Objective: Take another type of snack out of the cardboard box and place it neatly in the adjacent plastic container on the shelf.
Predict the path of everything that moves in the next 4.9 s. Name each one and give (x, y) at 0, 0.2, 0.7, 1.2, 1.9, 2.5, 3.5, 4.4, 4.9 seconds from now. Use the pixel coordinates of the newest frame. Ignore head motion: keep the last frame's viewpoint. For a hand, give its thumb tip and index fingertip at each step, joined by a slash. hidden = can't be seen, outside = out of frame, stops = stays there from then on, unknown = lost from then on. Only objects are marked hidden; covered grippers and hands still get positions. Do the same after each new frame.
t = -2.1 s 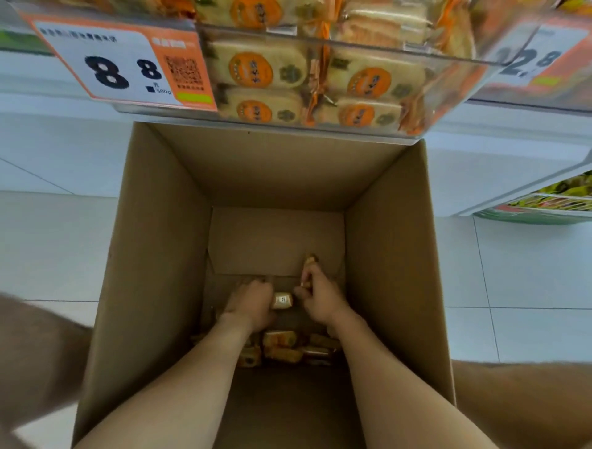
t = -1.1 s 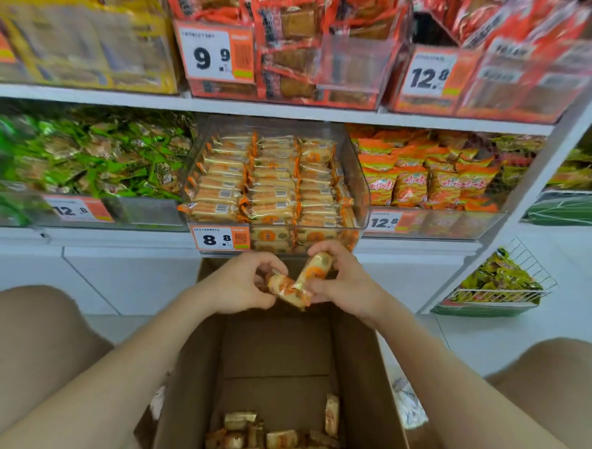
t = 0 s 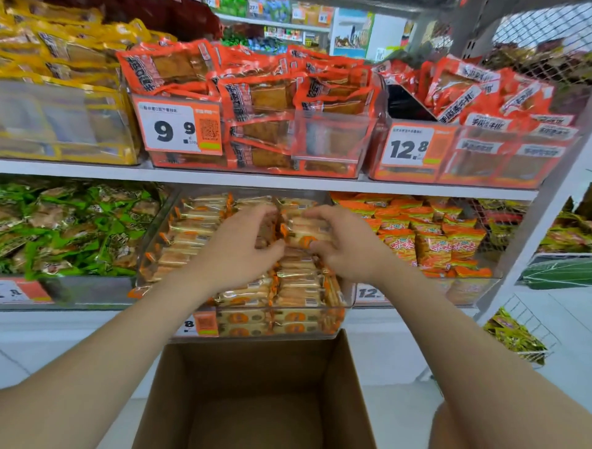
yellow-orange snack packet: (307, 243) (296, 234) (292, 228) (295, 229) (295, 229) (295, 229) (295, 229) hidden hidden
yellow-orange snack packet: outside outside outside outside outside hidden (246, 386) (297, 234) hidden
yellow-orange snack packet: outside outside outside outside outside outside (278, 368) (301, 243) (284, 238)
left hand: (288, 242)/(281, 208) (286, 251)/(270, 214) (286, 256)/(267, 220) (274, 254)/(279, 234) outside outside (249, 416)/(265, 367) (288, 265)/(275, 227) (288, 275)/(268, 233)
right hand: (312, 246)/(306, 213) (310, 247)/(305, 206) (310, 234)/(302, 212) (310, 249)/(302, 227) outside outside (282, 364)/(294, 349) (312, 248)/(313, 220) (303, 251)/(295, 227)

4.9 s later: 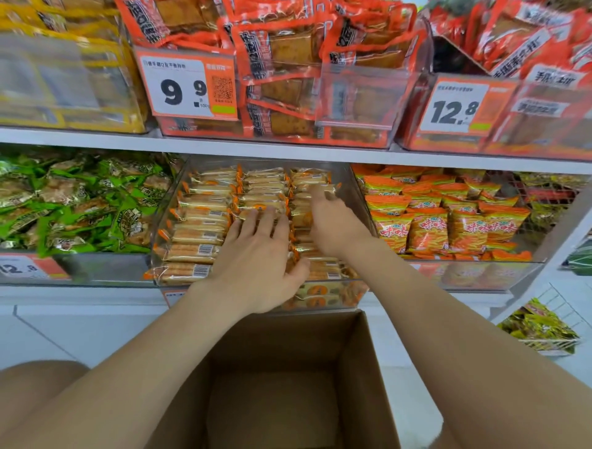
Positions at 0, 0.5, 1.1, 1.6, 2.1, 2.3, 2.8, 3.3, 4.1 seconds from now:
yellow-orange snack packet: (303, 216) (316, 217) (316, 217) (316, 217) (316, 217) (316, 217) (316, 217) (316, 217) hidden
yellow-orange snack packet: hidden hidden hidden hidden (272, 445) (279, 428) (286, 392) (305, 298) (307, 229)
yellow-orange snack packet: outside outside outside outside (294, 423) (305, 400) (311, 361) (324, 312) (308, 239)
left hand: (310, 255)/(287, 210) (302, 320)/(290, 317) outside outside (273, 439)/(275, 434) (273, 431)/(285, 409) (268, 397)/(290, 333) (310, 304)/(316, 264) (279, 266)/(281, 219)
right hand: (324, 230)/(315, 204) (332, 257)/(314, 249) outside outside (302, 437)/(298, 412) (312, 418)/(310, 391) (313, 381)/(311, 355) (323, 308)/(323, 284) (318, 240)/(317, 224)

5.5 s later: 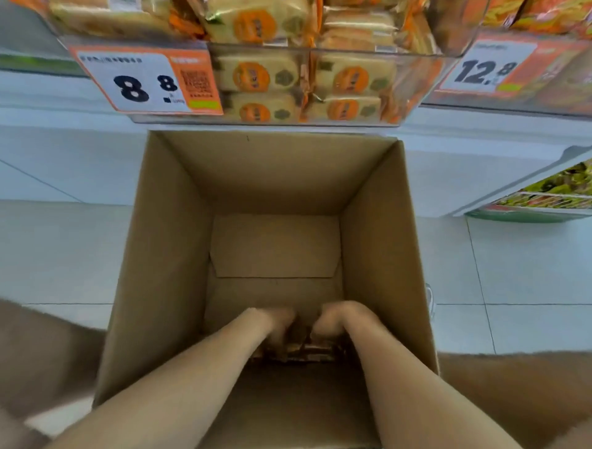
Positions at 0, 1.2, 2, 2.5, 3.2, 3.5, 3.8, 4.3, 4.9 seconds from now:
yellow-orange snack packet: hidden (281, 239) (325, 105) (405, 6) (361, 3) (363, 1) (372, 0) stops
yellow-orange snack packet: hidden (305, 208) (347, 76) outside outside outside hidden hidden hidden
yellow-orange snack packet: hidden (280, 311) (280, 311) (280, 311) (280, 311) (280, 311) (280, 311) (280, 311) (275, 295)
left hand: (281, 358)/(291, 330) (281, 263)/(283, 234) (321, 120)/(309, 33) (282, 4)/outside (288, 27)/outside (290, 13)/outside (284, 31)/outside (258, 268)/(258, 255) (232, 332)/(236, 327)
right hand: (317, 337)/(321, 329) (303, 226)/(298, 197) (313, 162)/(308, 51) outside (413, 38)/outside (433, 18)/outside outside (317, 262)/(307, 254) (283, 317)/(265, 294)

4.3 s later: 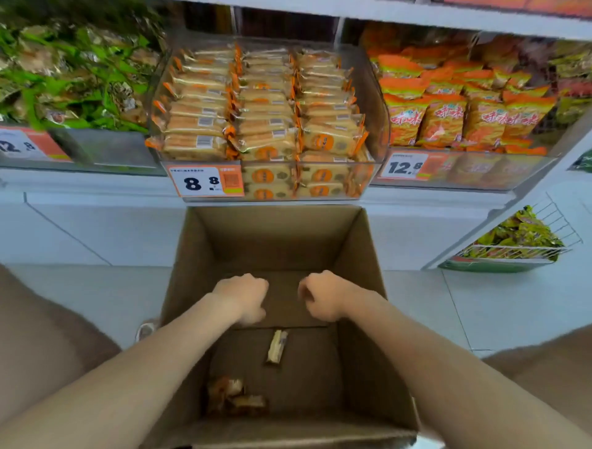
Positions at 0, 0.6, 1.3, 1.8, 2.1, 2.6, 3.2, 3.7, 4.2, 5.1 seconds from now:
yellow-orange snack packet: hidden hidden (280, 302) (286, 226) (290, 194) (304, 182) (343, 140) (361, 75) (356, 73) hidden
yellow-orange snack packet: (277, 346) (276, 343) (296, 280) (340, 171) (347, 127) (332, 139) hidden hidden hidden (334, 147)
left hand: (262, 308)/(262, 298) (237, 380)/(240, 377) (267, 286)/(273, 274) (272, 187)/(291, 187) (272, 159)/(282, 142) (282, 146)/(293, 139) (308, 106)/(316, 94) (337, 142)/(338, 105) (356, 93)/(338, 60) (338, 64)/(327, 54)
right hand: (309, 301)/(302, 297) (283, 364)/(267, 344) (305, 291)/(298, 263) (339, 182)/(352, 145) (350, 143)/(357, 124) (350, 140)/(344, 127) (375, 153)/(367, 122) (371, 77)/(369, 89) (367, 84)/(366, 87) (386, 83)/(372, 77)

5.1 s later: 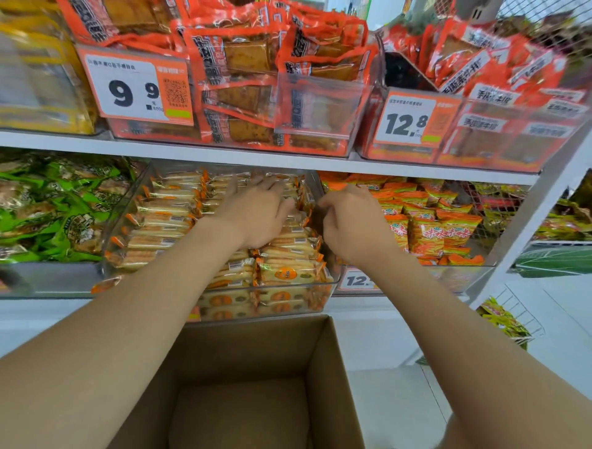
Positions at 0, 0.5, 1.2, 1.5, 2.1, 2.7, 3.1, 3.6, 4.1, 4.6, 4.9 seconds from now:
yellow-orange snack packet: outside outside outside outside outside (236, 406) (303, 306) (302, 284) (370, 267) (338, 265) hidden
yellow-orange snack packet: outside outside outside outside (245, 381) (329, 250) (321, 228) hidden hidden hidden hidden
left hand: (290, 198)/(283, 185) (244, 433)/(239, 436) outside outside (244, 388)/(251, 380) (260, 284)/(270, 271) (313, 284)/(313, 257) (312, 266)/(304, 243) (305, 259)/(301, 230) (293, 269)/(301, 232) (292, 269)/(299, 236)
right hand: (332, 214)/(321, 206) (275, 447)/outside outside outside/(248, 425) (267, 393)/(264, 337) (345, 249)/(341, 235) (324, 221)/(326, 225) (338, 219)/(323, 218) (370, 270)/(362, 244) (332, 263)/(336, 247) (332, 272)/(337, 268)

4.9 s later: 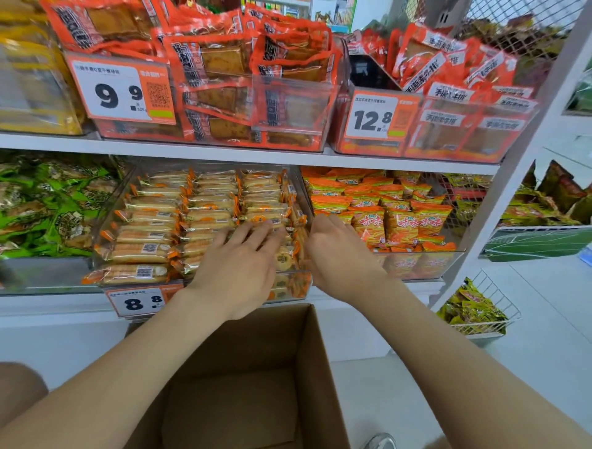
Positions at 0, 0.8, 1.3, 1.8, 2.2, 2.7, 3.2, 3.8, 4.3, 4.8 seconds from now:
left hand: (273, 257)/(280, 228) (131, 274)/(169, 227) (137, 264)/(155, 238) (133, 246)/(142, 247) (141, 252)/(140, 247) (126, 265)/(138, 241) (215, 275)/(213, 218) (213, 254)/(218, 224) (186, 223)/(176, 190) (198, 204)/(182, 189)
right hand: (312, 260)/(316, 256) (244, 232)/(251, 208) (206, 246)/(206, 240) (202, 254)/(203, 254) (202, 251)/(207, 247) (248, 250)/(249, 215) (231, 274)/(235, 227) (248, 248)/(244, 245) (198, 216)/(217, 193) (197, 220)/(219, 198)

